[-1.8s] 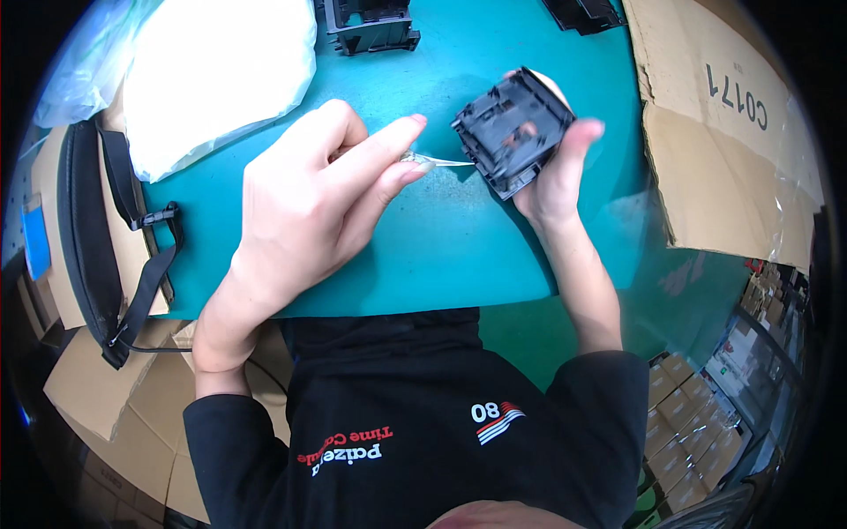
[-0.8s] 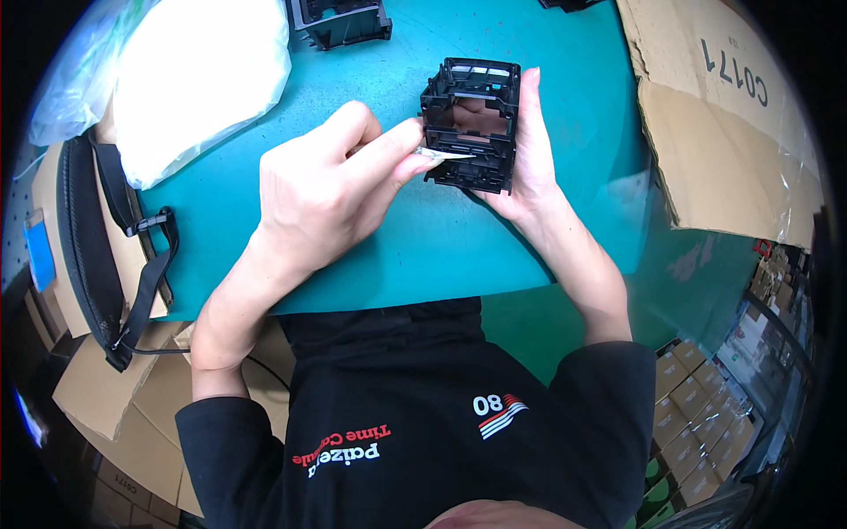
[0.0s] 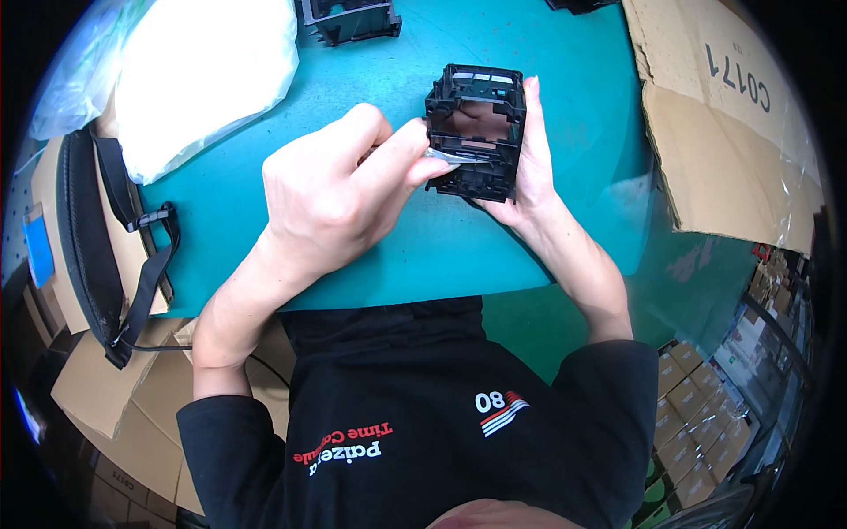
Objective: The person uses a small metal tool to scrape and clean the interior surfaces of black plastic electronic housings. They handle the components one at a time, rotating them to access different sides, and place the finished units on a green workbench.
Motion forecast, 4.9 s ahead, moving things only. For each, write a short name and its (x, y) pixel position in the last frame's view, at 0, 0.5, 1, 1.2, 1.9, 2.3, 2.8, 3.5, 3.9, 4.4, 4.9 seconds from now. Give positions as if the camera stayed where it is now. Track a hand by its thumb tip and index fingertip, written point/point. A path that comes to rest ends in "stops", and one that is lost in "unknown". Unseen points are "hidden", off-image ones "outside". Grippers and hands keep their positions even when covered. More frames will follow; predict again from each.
small metal scraping knife: (439, 155) (429, 146) (356, 150) (384, 173) (370, 214) (339, 157) (351, 55) (350, 98) (350, 104) (360, 105) (410, 123)
black plastic housing: (475, 132) (467, 127) (467, 118) (449, 135) (463, 172) (389, 89) (340, 16) stops
black plastic housing: hidden hidden hidden hidden hidden outside outside outside outside (483, 31) (485, 114)
left hand: (427, 162)/(416, 130) (424, 157)/(422, 120) (413, 153)/(386, 82) (440, 213)/(414, 65) (412, 218)/(420, 145) (377, 142)/(360, 104) (340, 52)/(322, 35) (347, 52)/(332, 42) (351, 56)/(339, 62) (376, 97)/(369, 71) (398, 133)/(413, 90)
right hand: (537, 71)/(423, 92) (524, 63)/(423, 96) (478, 121)/(458, 63) (428, 177)/(451, 71) (449, 205)/(481, 112) (468, 126)/(501, 41) (497, 31)/(506, 10) outside outside (475, 72)/(509, 19) (457, 162)/(487, 53)

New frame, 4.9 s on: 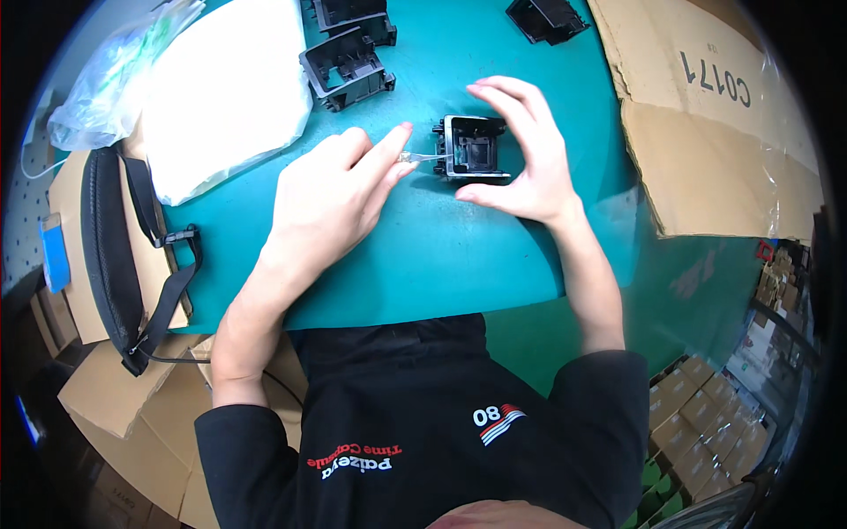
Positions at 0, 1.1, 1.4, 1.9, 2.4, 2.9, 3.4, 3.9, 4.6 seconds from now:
small metal scraping knife: (410, 157) (423, 178) (423, 178) (428, 176) (429, 175) (422, 178) (424, 163) (426, 132) (407, 111)
left hand: (401, 167)/(412, 128) (418, 187)/(403, 174) (418, 184)/(395, 182) (422, 184)/(396, 181) (425, 183)/(396, 180) (411, 184)/(402, 175) (417, 170)/(395, 166) (407, 134)/(393, 128) (398, 120)/(387, 114)
right hand: (453, 191)/(473, 92) (432, 188)/(452, 117) (431, 188)/(451, 117) (431, 187)/(453, 117) (431, 186)/(455, 118) (429, 186)/(452, 119) (429, 186)/(459, 112) (429, 189)/(467, 118) (436, 194)/(449, 113)

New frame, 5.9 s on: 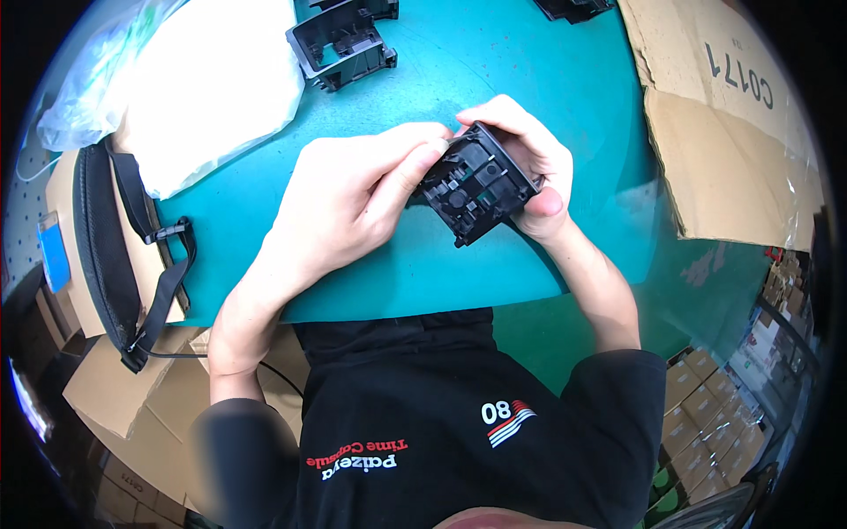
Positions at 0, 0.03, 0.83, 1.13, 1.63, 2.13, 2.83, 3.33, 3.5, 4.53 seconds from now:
small metal scraping knife: (447, 142) (446, 141) (449, 173) (451, 176) (449, 180) (446, 184) (425, 167) (450, 164) (451, 166) (452, 176)
black plastic housing: (476, 183) (475, 182) (489, 175) (485, 177) (484, 180) (479, 183) (487, 177) (496, 136) (494, 137) (489, 149)
left hand: (431, 152)/(444, 131) (429, 151)/(446, 129) (418, 189)/(421, 178) (419, 188)/(421, 182) (424, 192)/(421, 189) (420, 198)/(413, 191) (405, 178)/(412, 151) (430, 174)/(443, 133) (433, 174)/(442, 136) (439, 182)/(436, 157)
right hand: (549, 218)/(454, 109) (549, 217)/(454, 110) (485, 268)/(502, 126) (471, 261)/(493, 130) (464, 265)/(484, 139) (457, 256)/(470, 149) (459, 246)/(482, 131) (553, 82)/(465, 85) (551, 81)/(464, 89) (539, 99)/(467, 97)

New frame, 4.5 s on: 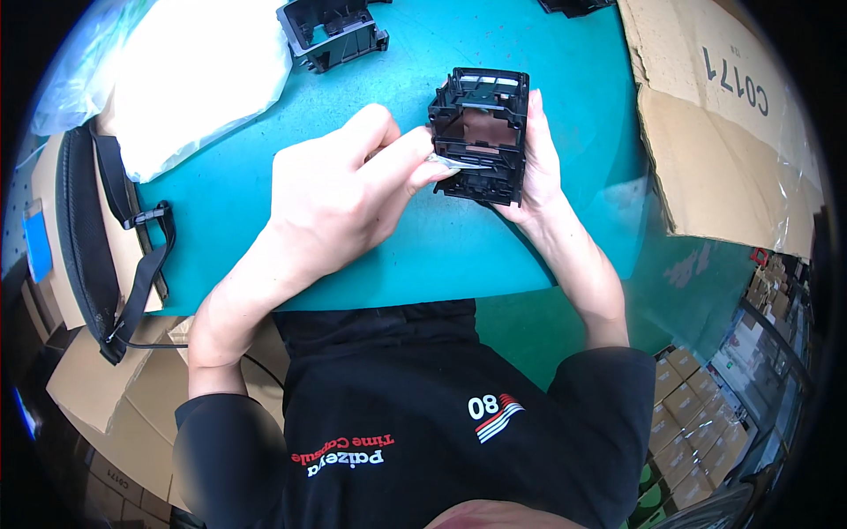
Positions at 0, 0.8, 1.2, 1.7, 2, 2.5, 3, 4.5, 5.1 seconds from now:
small metal scraping knife: (441, 161) (428, 147) (370, 203) (377, 205) (385, 214) (383, 211) (373, 204) (375, 227) (374, 233)
black plastic housing: (479, 136) (503, 97) (456, 146) (461, 174) (457, 180) (453, 176) (453, 176) (445, 189) (447, 191)
left hand: (426, 167)/(424, 141) (428, 163)/(417, 111) (430, 204)/(419, 88) (413, 216)/(424, 148) (403, 222)/(424, 163) (401, 214)/(418, 158) (402, 206)/(422, 152) (393, 219)/(413, 172) (387, 221)/(412, 174)
right hand: (532, 89)/(459, 84) (550, 96)/(501, 35) (442, 191)/(504, 59) (446, 214)/(499, 113) (443, 221)/(488, 123) (440, 208)/(479, 123) (440, 205)/(475, 124) (433, 219)/(469, 136) (431, 223)/(469, 136)

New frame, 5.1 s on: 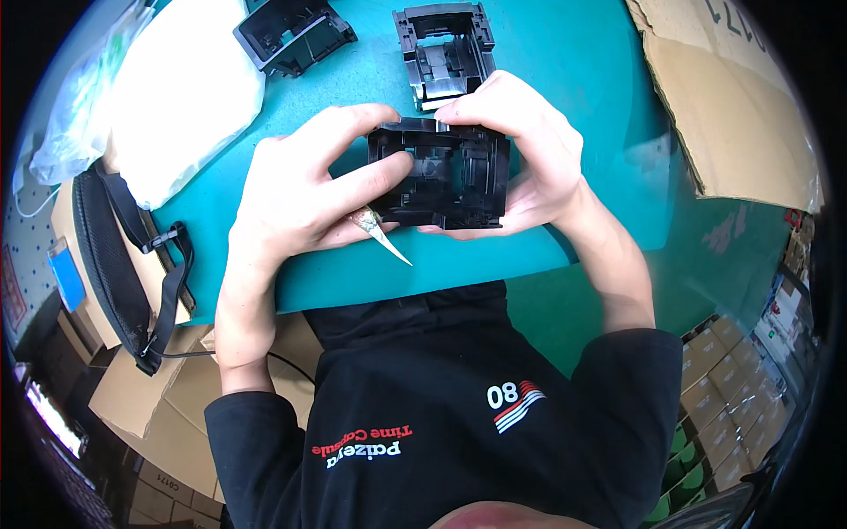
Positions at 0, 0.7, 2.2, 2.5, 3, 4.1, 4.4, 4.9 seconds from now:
small metal scraping knife: (372, 226) (381, 223) (367, 224) (359, 228) (316, 208) (310, 102) (351, 142) (388, 158)
black plastic housing: (438, 173) (434, 172) (435, 175) (441, 173) (397, 135) (320, 47) (309, 48) (309, 48)
black plastic housing: (445, 53) (445, 53) (445, 53) (445, 53) (445, 53) (490, 62) (458, 113) (450, 115)
left hand: (386, 211)/(402, 161) (399, 208)/(406, 144) (399, 208)/(391, 155) (386, 199)/(396, 156) (370, 190)/(334, 96) (299, 90)/(272, 30) (384, 144)/(355, 93) (364, 167)/(379, 120)
right hand: (425, 210)/(441, 112) (422, 199)/(437, 114) (422, 206)/(442, 116) (427, 209)/(454, 111) (431, 207)/(461, 74) (471, 107)/(480, 18) (441, 149)/(439, 67) (418, 168)/(428, 80)

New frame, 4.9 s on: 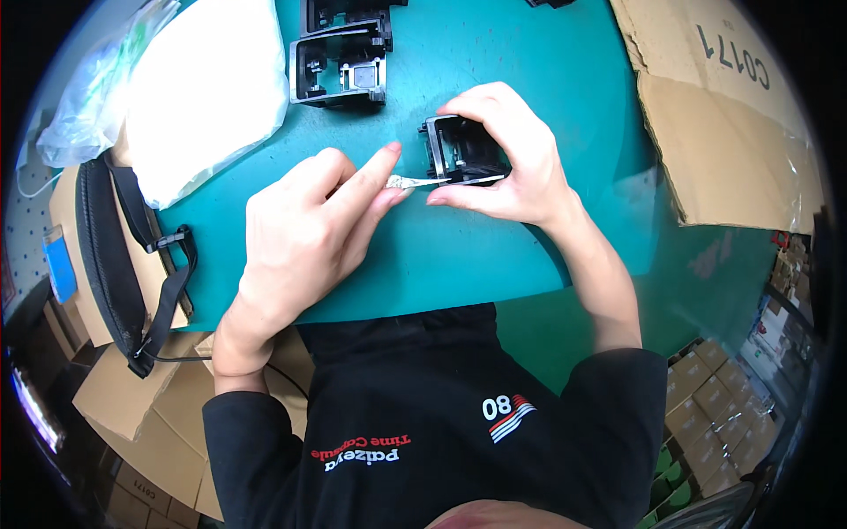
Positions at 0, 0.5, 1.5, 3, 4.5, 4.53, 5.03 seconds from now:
small metal scraping knife: (404, 183) (404, 191) (411, 189) (410, 136) (438, 154) stops
black plastic housing: (464, 148) (463, 149) (462, 149) (461, 149) (460, 196) stops
left hand: (380, 189)/(399, 146) (383, 200)/(395, 166) (395, 199)/(392, 178) (397, 146)/(376, 147) (415, 162)/(430, 143) (415, 163)/(429, 144) (408, 167)/(426, 145)
right hand: (428, 194)/(445, 113) (427, 195)/(448, 115) (430, 194)/(448, 116) (429, 195)/(460, 116) (510, 252)/(450, 122) stops

